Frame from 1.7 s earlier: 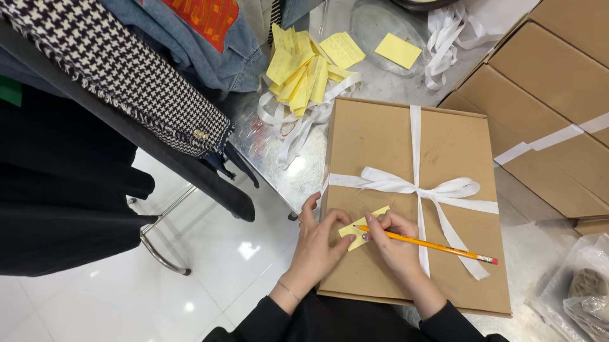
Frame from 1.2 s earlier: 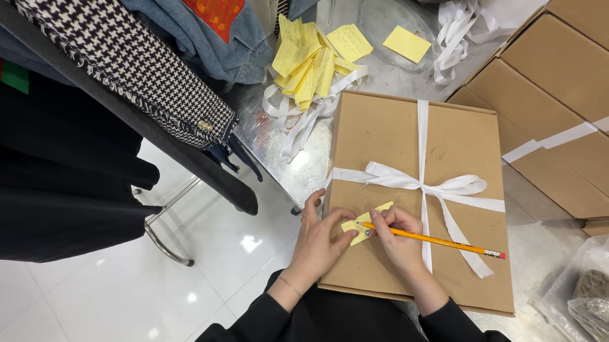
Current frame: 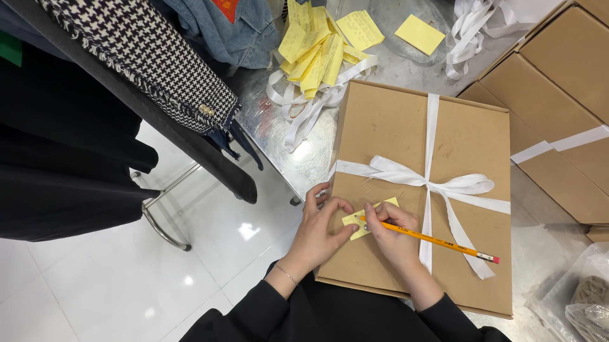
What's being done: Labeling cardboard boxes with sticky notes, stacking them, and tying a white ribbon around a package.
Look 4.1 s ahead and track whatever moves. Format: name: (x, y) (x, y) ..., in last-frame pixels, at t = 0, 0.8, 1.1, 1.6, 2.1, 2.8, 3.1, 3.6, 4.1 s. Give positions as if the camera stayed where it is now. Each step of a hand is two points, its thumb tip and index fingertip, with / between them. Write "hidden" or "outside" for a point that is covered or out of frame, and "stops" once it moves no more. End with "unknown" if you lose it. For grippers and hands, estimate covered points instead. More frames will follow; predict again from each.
right hand: (366, 204)/(380, 230) (371, 205)/(383, 230) (372, 204)/(383, 231) (375, 204)/(386, 231) (375, 203)/(383, 229) (381, 204)/(391, 231) stops

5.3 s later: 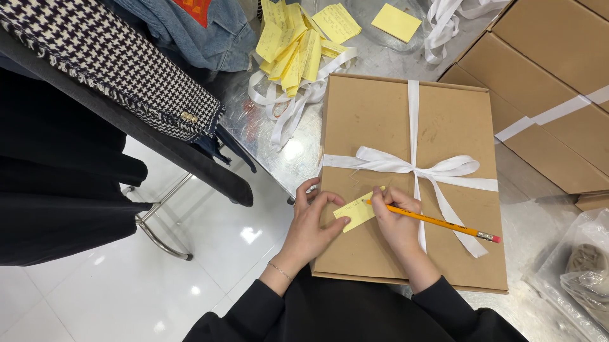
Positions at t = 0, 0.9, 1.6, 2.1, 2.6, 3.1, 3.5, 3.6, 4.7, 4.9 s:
yellow pencil with eraser: (431, 220) (431, 222) (438, 236) (416, 234) (415, 234) (415, 235) (416, 237) (417, 238) (426, 237) (424, 232)
left hand: (348, 220)/(340, 205) (347, 220)/(340, 205) (352, 233)/(342, 204) (336, 230)/(341, 203) (333, 217)/(341, 202) (333, 217)/(340, 202) (333, 217)/(340, 203) (333, 218)/(340, 204) (339, 217)/(340, 205) (338, 217)/(340, 205)
right hand: (377, 189)/(387, 214) (380, 187)/(388, 213) (368, 200)/(380, 222) (352, 208)/(366, 231) (354, 208)/(367, 232) (355, 208)/(369, 233) (357, 208)/(370, 233) (359, 207)/(371, 233) (357, 205)/(369, 225) (359, 204)/(374, 227)

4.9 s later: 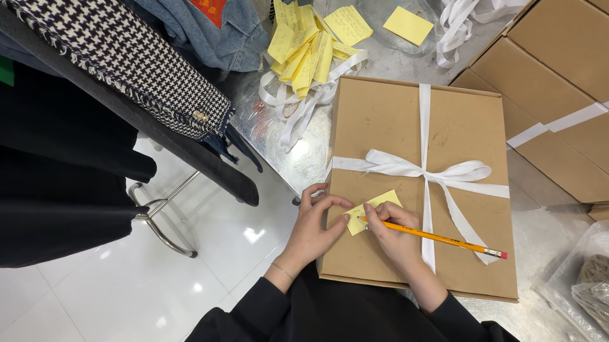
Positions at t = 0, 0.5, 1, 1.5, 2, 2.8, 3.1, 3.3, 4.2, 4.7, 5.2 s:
right hand: (367, 206)/(382, 230) (363, 209)/(376, 230) (364, 209)/(378, 231) (366, 208)/(380, 232) (370, 206)/(384, 232) (371, 205)/(385, 231) (372, 207)/(384, 233) (381, 201)/(390, 228) stops

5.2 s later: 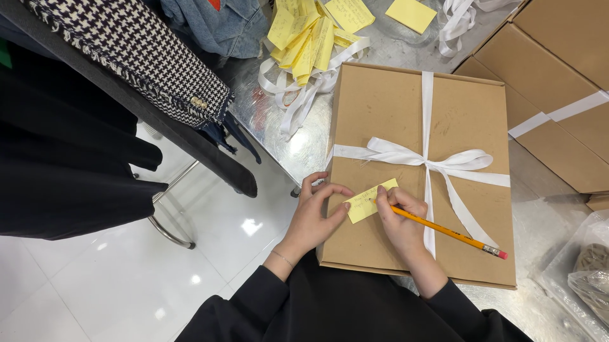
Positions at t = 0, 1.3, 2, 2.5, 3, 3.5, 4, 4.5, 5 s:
yellow pencil with eraser: (441, 228) (444, 230) (444, 229) (457, 223) (450, 213) (449, 214) (448, 215) (448, 218) (493, 150)
left hand: (346, 207)/(349, 194) (347, 206)/(349, 194) (346, 208)/(348, 196) (347, 207)/(348, 195) (346, 206)/(348, 194) (346, 206)/(348, 194) (347, 206)/(349, 194) (347, 205)/(349, 193) (361, 216)/(351, 197)
right hand: (381, 188)/(391, 215) (388, 187)/(395, 215) (383, 189)/(392, 215) (396, 185)/(401, 209) (388, 182)/(396, 207) (390, 183)/(399, 207) (391, 182)/(401, 207) (394, 184)/(404, 208) (456, 169)/(452, 189)

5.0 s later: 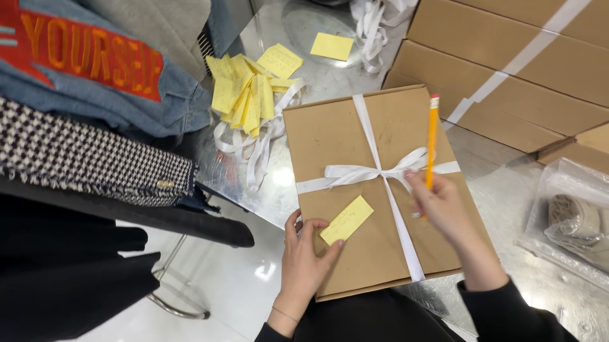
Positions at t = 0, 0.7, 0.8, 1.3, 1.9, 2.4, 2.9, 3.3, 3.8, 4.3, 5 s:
yellow pencil with eraser: (432, 147) (478, 184) (471, 182) (476, 182) stops
yellow sticky note: (346, 220) (349, 223) (349, 223) (350, 222) (352, 223) (350, 225) (351, 227) (378, 213) (429, 128) (409, 149) (394, 164)
left hand: (341, 243)/(327, 228) (321, 238)/(323, 235) (319, 238)/(322, 235) (323, 234)/(324, 235) (332, 237)/(331, 238) (334, 232)/(329, 223) (333, 232)/(329, 216) (362, 223)/(352, 224) (380, 183)/(383, 167) (383, 175)/(387, 168) (370, 180)/(360, 139)
right hand: (408, 173)/(411, 192) (477, 201)/(483, 202) (473, 200)/(478, 194) (369, 212)/(364, 197) (369, 208)/(362, 197) (363, 206)/(365, 205) (364, 205)/(367, 207) (391, 207)/(392, 191) (436, 128)/(439, 113) (398, 158)/(399, 150) (384, 168)/(389, 152)

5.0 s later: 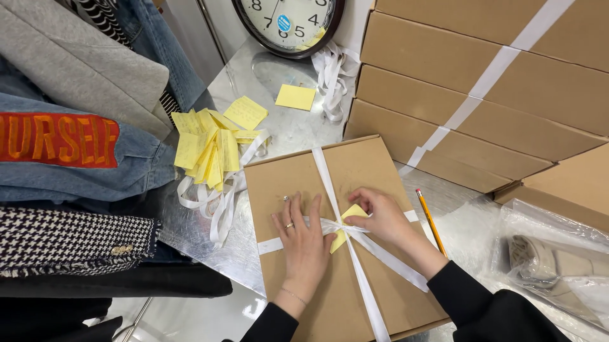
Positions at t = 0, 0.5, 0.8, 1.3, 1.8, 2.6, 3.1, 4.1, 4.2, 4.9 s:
cardboard box with white ribbon bow: (347, 237) (347, 237) (347, 237) (348, 237) (363, 242) (359, 284) (433, 229) hidden hidden hidden
yellow sticky note: (346, 227) (347, 229) (348, 241) (348, 241) (348, 241) (348, 241) (348, 241) (348, 241) (348, 241) hidden
left hand: (333, 234)/(318, 196) (336, 234)/(314, 198) (285, 264)/(240, 239) (281, 300)/(273, 293) (309, 328)/(321, 315) outside unknown
right hand: (346, 221)/(350, 204) (355, 203)/(364, 180) (426, 202)/(433, 192) (427, 224)/(420, 228) (453, 231)/(438, 219) outside/(542, 301) outside unknown

